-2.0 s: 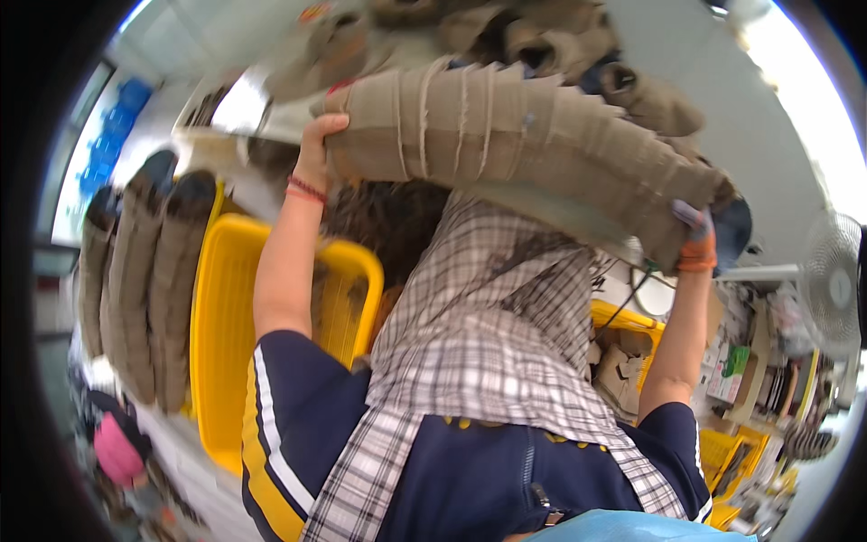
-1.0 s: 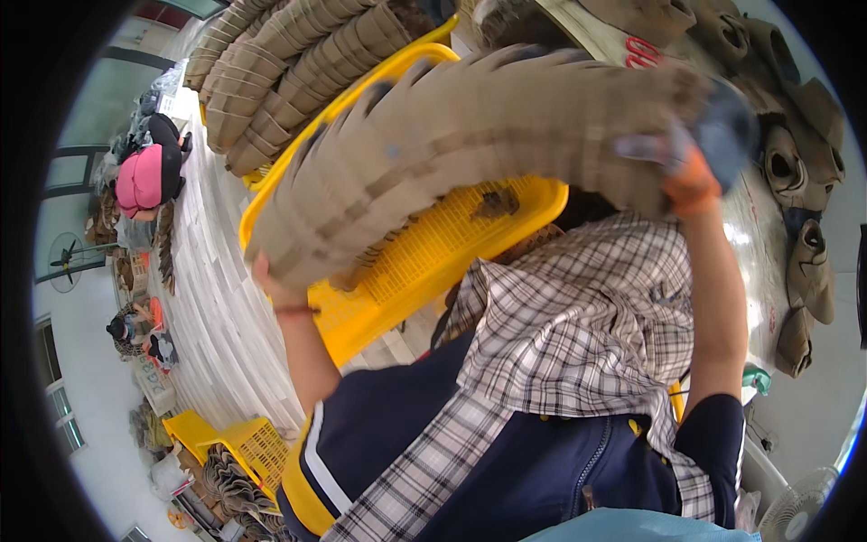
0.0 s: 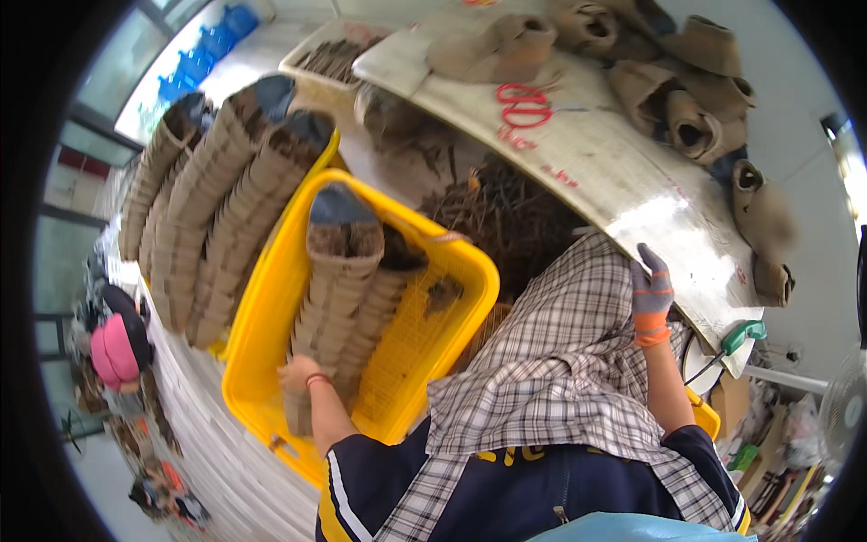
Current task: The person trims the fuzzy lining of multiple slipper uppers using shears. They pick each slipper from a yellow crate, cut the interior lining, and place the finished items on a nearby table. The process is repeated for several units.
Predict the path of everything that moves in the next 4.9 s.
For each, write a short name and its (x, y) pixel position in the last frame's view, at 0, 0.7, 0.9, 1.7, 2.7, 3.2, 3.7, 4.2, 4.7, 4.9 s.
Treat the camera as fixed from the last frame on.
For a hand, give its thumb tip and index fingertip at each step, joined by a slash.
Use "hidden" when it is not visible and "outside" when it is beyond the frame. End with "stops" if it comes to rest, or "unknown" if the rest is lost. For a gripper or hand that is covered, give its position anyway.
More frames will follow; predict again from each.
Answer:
long stack of nested tan slipper uppers: (329, 305) hidden hidden (473, 300) stops
red-handled shears: (531, 107) (531, 107) (531, 107) (578, 136) (732, 260) stops
tan fur-lined slipper upper: (494, 51) (517, 37) outside (442, 108) (707, 219) stops
brown fabric scraps: hidden hidden (592, 76) (592, 76) (592, 76) (592, 76) (592, 76) (592, 76) (601, 187) hidden
left hand: (291, 357)/(281, 370) (526, 38)/(507, 14) outside (326, 180)/(369, 139) (636, 109)/(642, 103) (592, 92)/(588, 83) (643, 125)/(645, 125) (494, 43)/(478, 29) (532, 205)/(544, 190) (569, 193)/(577, 181)
right hand: (637, 265)/(644, 249) (687, 268)/(696, 260) (670, 248)/(682, 236) (567, 147)/(579, 140) (718, 269)/(723, 269) (716, 270)/(723, 269) (718, 272)/(725, 270) (721, 280)/(727, 277) (719, 272)/(725, 270) (720, 272)/(726, 273)

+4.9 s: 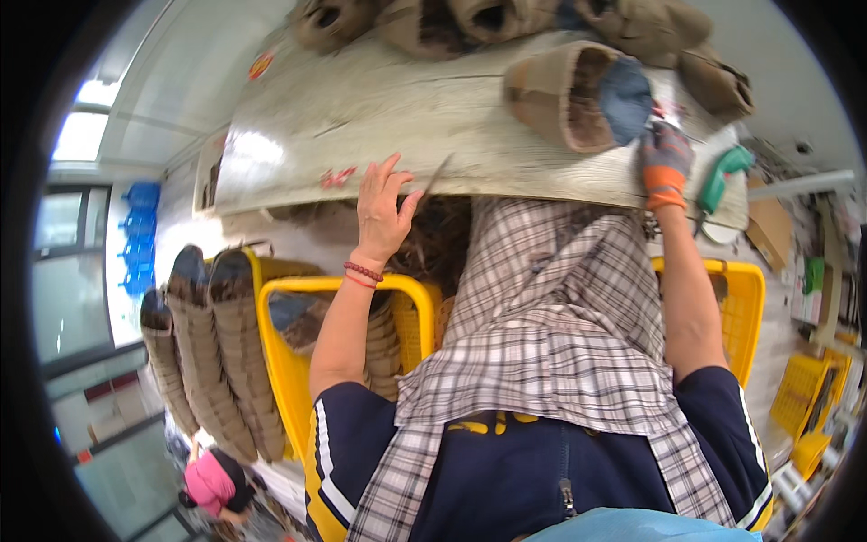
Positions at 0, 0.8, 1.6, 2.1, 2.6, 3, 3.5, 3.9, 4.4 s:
red-handled shears: (660, 114) (617, 119) (598, 231) (574, 258) (546, 257) (546, 258) (560, 304) (543, 304) (539, 301)
tan fur-lined slipper upper: (578, 95) (490, 131) (516, 264) (508, 269) (507, 272) (506, 276) (509, 289) stops
left hand: (413, 190)/(409, 177) (433, 131)/(416, 124) (438, 252)/(454, 238) (441, 257)/(453, 242) (462, 254)/(465, 233) (451, 256)/(464, 239) (457, 310)/(461, 303) (458, 311)/(461, 304) (452, 303)/(460, 302)
right hand: (650, 132)/(658, 127) (620, 109)/(651, 118) (602, 246)/(618, 213) (591, 272)/(597, 243) (570, 256)/(565, 243) (571, 254)/(565, 244) (573, 313)/(579, 295) (564, 302)/(565, 290) (567, 306)/(568, 294)

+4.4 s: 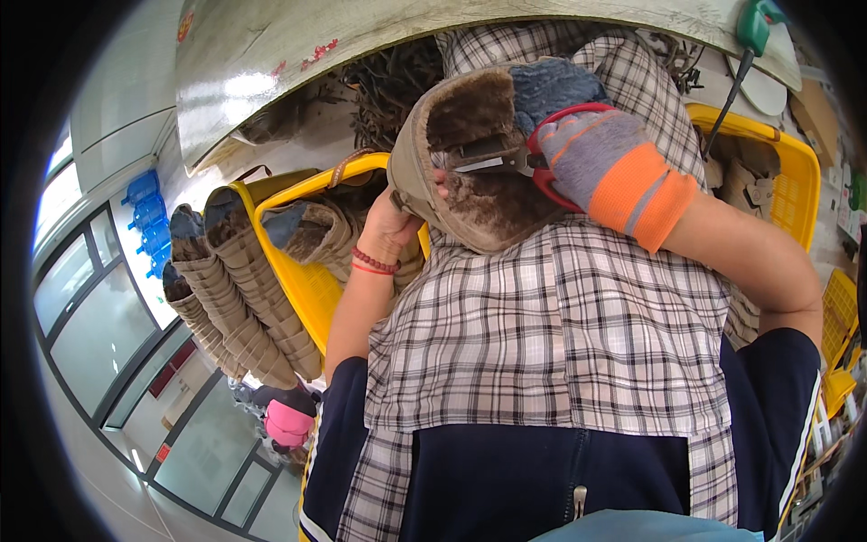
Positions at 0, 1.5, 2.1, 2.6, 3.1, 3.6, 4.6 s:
red-handled shears: (526, 159) hidden hidden outside (541, 129) (508, 130) (535, 88)
tan fur-lined slipper upper: (484, 152) (227, 29) stops
tan fur-lined slipper upper: hidden hidden hidden (481, 93) (468, 121) (466, 128) (479, 114)
left hand: (424, 177)/(436, 173) (257, 101)/(259, 89) outside (439, 86)/(459, 83) (421, 169)/(427, 150) (423, 159)/(431, 147) (393, 117)/(402, 96)

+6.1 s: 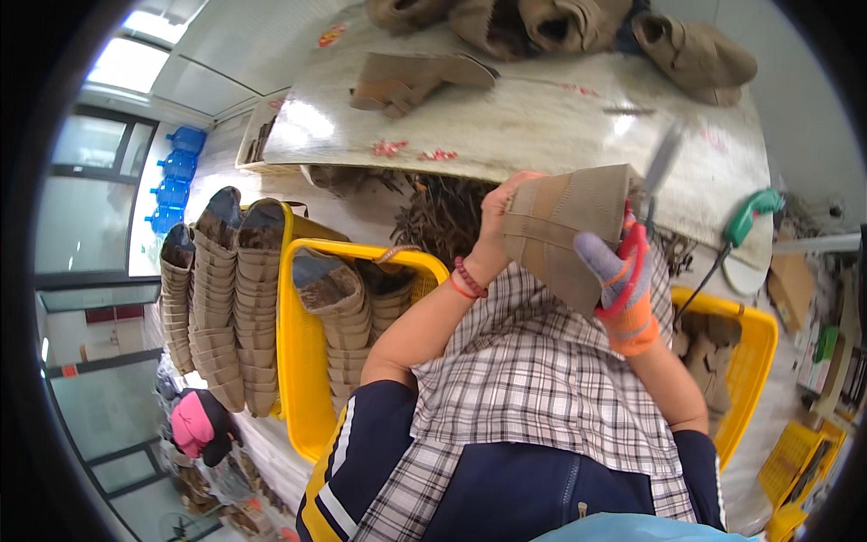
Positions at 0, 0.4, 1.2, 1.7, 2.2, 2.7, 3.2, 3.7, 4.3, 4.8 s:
red-handled shears: (639, 224) (646, 205) (586, 135) (745, 99) (759, 191) (656, 252) (564, 271) (554, 275) (658, 291) (668, 315)
tan fur-lined slipper upper: (410, 81) (410, 82) (508, 147) (408, 118) stops
tan fur-lined slipper upper: (569, 228) (630, 186) (577, 137) (449, 93) (457, 100) stops
tan fur-lined slipper upper: (694, 57) (694, 57) (694, 57) (699, 56) (677, 155) (549, 267) (528, 272) (524, 273) (504, 245) (578, 253)
left hand: (536, 201)/(548, 180) (352, 99)/(369, 100) (503, 159)/(501, 129) (378, 123)/(368, 114) (584, 208)/(581, 147) (463, 244)/(484, 240) (463, 258)/(480, 252) (463, 264)/(477, 251) (452, 261)/(452, 230) (581, 292)/(579, 280)
right hand: (574, 243)/(590, 204) (616, 212)/(630, 189) (552, 141)/(562, 129) (727, 78)/(731, 92) (742, 160)/(743, 163) (635, 266)/(657, 245) (586, 274)/(591, 267) (582, 286)/(587, 270) (653, 319)/(669, 285) (662, 335)/(681, 314)

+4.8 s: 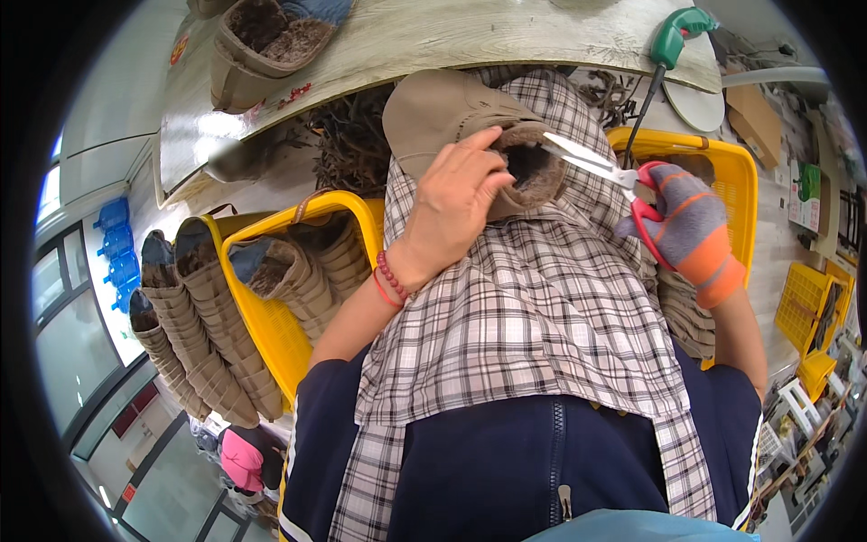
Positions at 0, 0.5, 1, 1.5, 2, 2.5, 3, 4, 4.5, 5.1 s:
red-handled shears: (631, 180) (607, 191) (601, 192) (611, 193) (625, 134) (480, 89) (450, 144) (471, 80) outside outside
tan fur-lined slipper upper: (244, 79) (244, 79) (244, 79) (244, 79) (244, 79) (244, 79) (244, 79) (244, 79) (258, 54) (265, 48)
tan fur-lined slipper upper: (279, 34) (279, 34) (279, 34) (279, 34) (279, 34) (279, 34) (279, 34) (279, 34) (297, 8) (297, 17)
tan fur-lined slipper upper: (474, 138) (468, 142) (464, 140) (458, 147) (414, 137) (428, 178) (421, 185) (421, 166) outside outside
left hand: (505, 182)/(497, 169) (480, 175)/(477, 166) (485, 175)/(486, 164) (466, 177)/(467, 168) (350, 148)/(350, 114) (373, 174)/(393, 149) (340, 181)/(378, 166) (356, 184)/(400, 168) (214, 87)/(232, 71) (232, 52)/(244, 33)
right hand: (631, 207)/(648, 176) (604, 229)/(633, 190) (591, 233)/(624, 194) (617, 217)/(629, 186) (583, 146)/(580, 129) (446, 127)/(445, 99) (447, 169)/(463, 140) (433, 118)/(440, 122) outside outside

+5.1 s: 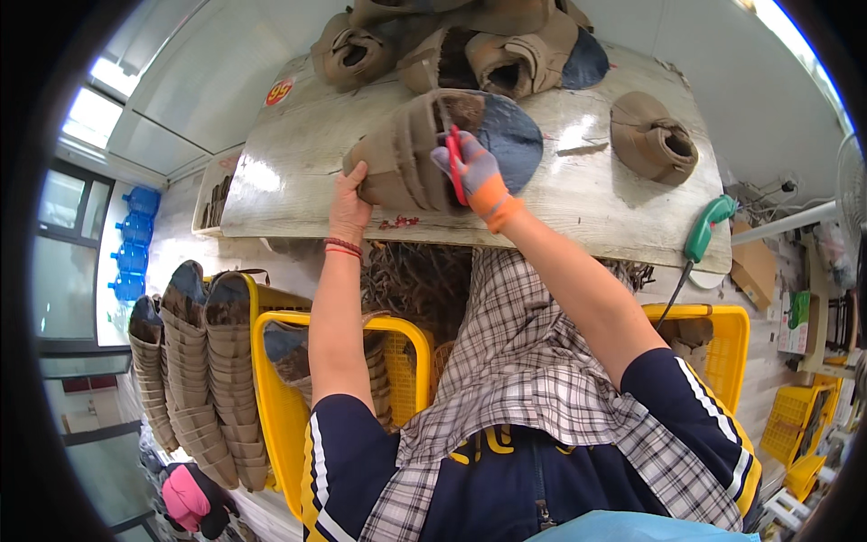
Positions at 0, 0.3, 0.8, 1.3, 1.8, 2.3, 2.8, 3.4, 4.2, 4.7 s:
red-handled shears: (451, 142) (641, 237) (656, 306) (696, 239) (694, 201) (699, 197) (698, 202) (734, 208) (562, 321) (560, 336)
tan fur-lined slipper upper: (379, 169) (354, 155) (343, 164) stops
tan fur-lined slipper upper: (410, 156) (381, 148) (361, 157) stops
tan fur-lined slipper upper: (467, 146) (428, 151) stops
tan fur-lined slipper upper: (653, 137) (653, 137) (653, 137) (642, 165) (640, 166) (638, 166) (637, 167) (636, 169) (507, 306) (513, 317)
left hand: (359, 161)/(368, 147) (317, 158)/(308, 155) (653, 159)/(652, 139) (637, 193)/(630, 186) (637, 198)/(634, 187) (636, 198)/(634, 188) (635, 197)/(635, 186) (632, 202)/(632, 189) (432, 286)/(454, 276) (452, 279)/(472, 273)
right hand: (441, 152)/(448, 139) (624, 233)/(620, 230) (636, 311)/(646, 302) (680, 256)/(705, 247) (689, 225)/(722, 230) (696, 227)/(723, 216) (696, 230)/(724, 224) (720, 233)/(748, 222) (575, 329)/(562, 366) (582, 317)/(553, 385)

